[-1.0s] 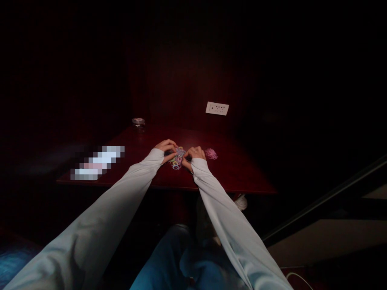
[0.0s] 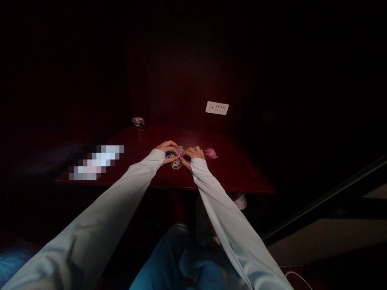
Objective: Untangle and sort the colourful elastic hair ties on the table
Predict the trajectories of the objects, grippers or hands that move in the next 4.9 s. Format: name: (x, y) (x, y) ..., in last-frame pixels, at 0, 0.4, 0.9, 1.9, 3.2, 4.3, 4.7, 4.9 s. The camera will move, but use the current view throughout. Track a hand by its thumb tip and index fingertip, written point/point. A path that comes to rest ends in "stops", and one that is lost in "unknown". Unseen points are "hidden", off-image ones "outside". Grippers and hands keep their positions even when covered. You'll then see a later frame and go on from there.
right hand: (179, 158)/(180, 157) (180, 157)/(180, 157) (181, 157)/(183, 157) (190, 151)/(190, 154) (200, 151)/(199, 153) (186, 154)/(185, 156) (185, 154)/(185, 156) (191, 152)/(190, 153)

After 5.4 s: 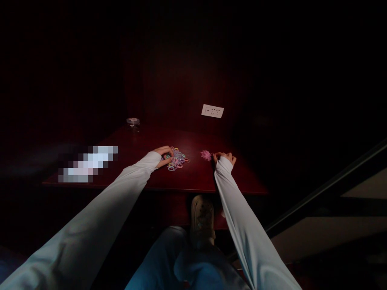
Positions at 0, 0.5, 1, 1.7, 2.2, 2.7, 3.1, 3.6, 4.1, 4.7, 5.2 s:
left hand: (172, 158)/(171, 158) (171, 157)/(170, 157) (168, 154)/(169, 152) (167, 149)/(169, 147) (149, 135)/(154, 145) (171, 153)/(175, 152) (170, 151)/(172, 153) (164, 150)/(163, 152) (156, 148)/(160, 149) (160, 149)/(161, 146) (166, 151)/(165, 147)
right hand: (213, 154)/(214, 156) (210, 156)/(208, 154) (217, 155)/(214, 154) (209, 155)/(207, 150) (182, 154)/(182, 150) (179, 154)/(176, 149) (183, 154)/(177, 150) (185, 157)/(179, 155) (176, 160)/(171, 156) (181, 156)/(177, 156) (181, 155)/(179, 152)

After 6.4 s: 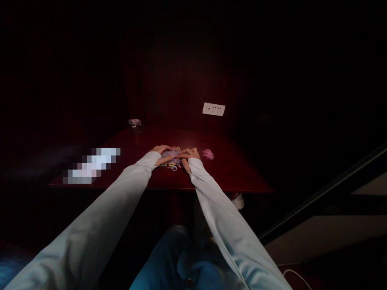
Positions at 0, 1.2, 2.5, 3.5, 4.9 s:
left hand: (173, 156)/(172, 151) (170, 154)/(170, 152) (172, 165)/(176, 163) (175, 165)/(175, 165) (166, 156)/(165, 151)
right hand: (182, 159)/(173, 157) (176, 163)/(168, 162) (182, 163)/(176, 166) (179, 166)/(177, 164) (212, 153)/(209, 155)

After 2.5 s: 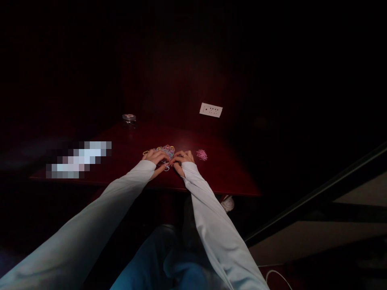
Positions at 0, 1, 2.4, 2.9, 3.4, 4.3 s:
left hand: (165, 164)/(169, 162) (168, 164)/(168, 164) (160, 155)/(158, 150) (167, 155)/(162, 148) (173, 165)/(172, 150) (148, 133)/(158, 141)
right hand: (175, 163)/(169, 165) (172, 165)/(170, 163) (206, 154)/(203, 156) (206, 153)/(207, 154) (184, 154)/(182, 153) (157, 165)/(159, 152)

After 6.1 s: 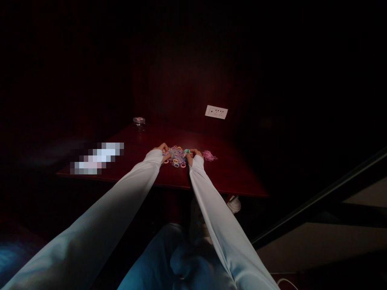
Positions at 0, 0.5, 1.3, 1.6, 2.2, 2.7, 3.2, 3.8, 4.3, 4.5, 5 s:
left hand: (169, 155)/(166, 152) (167, 151)/(169, 151) (170, 153)/(172, 151) (170, 155)/(172, 151) (170, 153)/(170, 153) (169, 156)/(171, 153) (169, 155)/(170, 153) (172, 153)/(172, 153) stops
right hand: (187, 154)/(187, 153) (188, 154)/(187, 154) (188, 154)/(186, 154) (187, 155)/(186, 154) (188, 155)/(184, 154) (187, 154)/(184, 154) (187, 155)/(184, 154) (185, 154)/(182, 152) (180, 154)/(179, 150) (181, 152)/(179, 150) (178, 153)/(178, 153)

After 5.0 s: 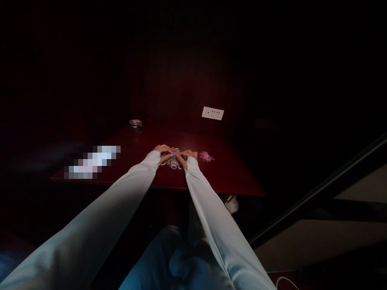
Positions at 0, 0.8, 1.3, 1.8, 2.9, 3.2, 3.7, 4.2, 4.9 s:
left hand: (174, 154)/(172, 155) (171, 152)/(174, 151) (174, 155)/(174, 155) (170, 151)/(170, 153) (161, 146)/(162, 148) (164, 145)/(162, 147) (173, 150)/(170, 147) unknown
right hand: (175, 155)/(175, 155) (176, 155)/(175, 155) (175, 155)/(174, 156) (176, 153)/(175, 154) (216, 151)/(213, 153) (212, 148)/(210, 144) (181, 149)/(184, 147) (185, 146)/(183, 146) (173, 147)/(173, 148)

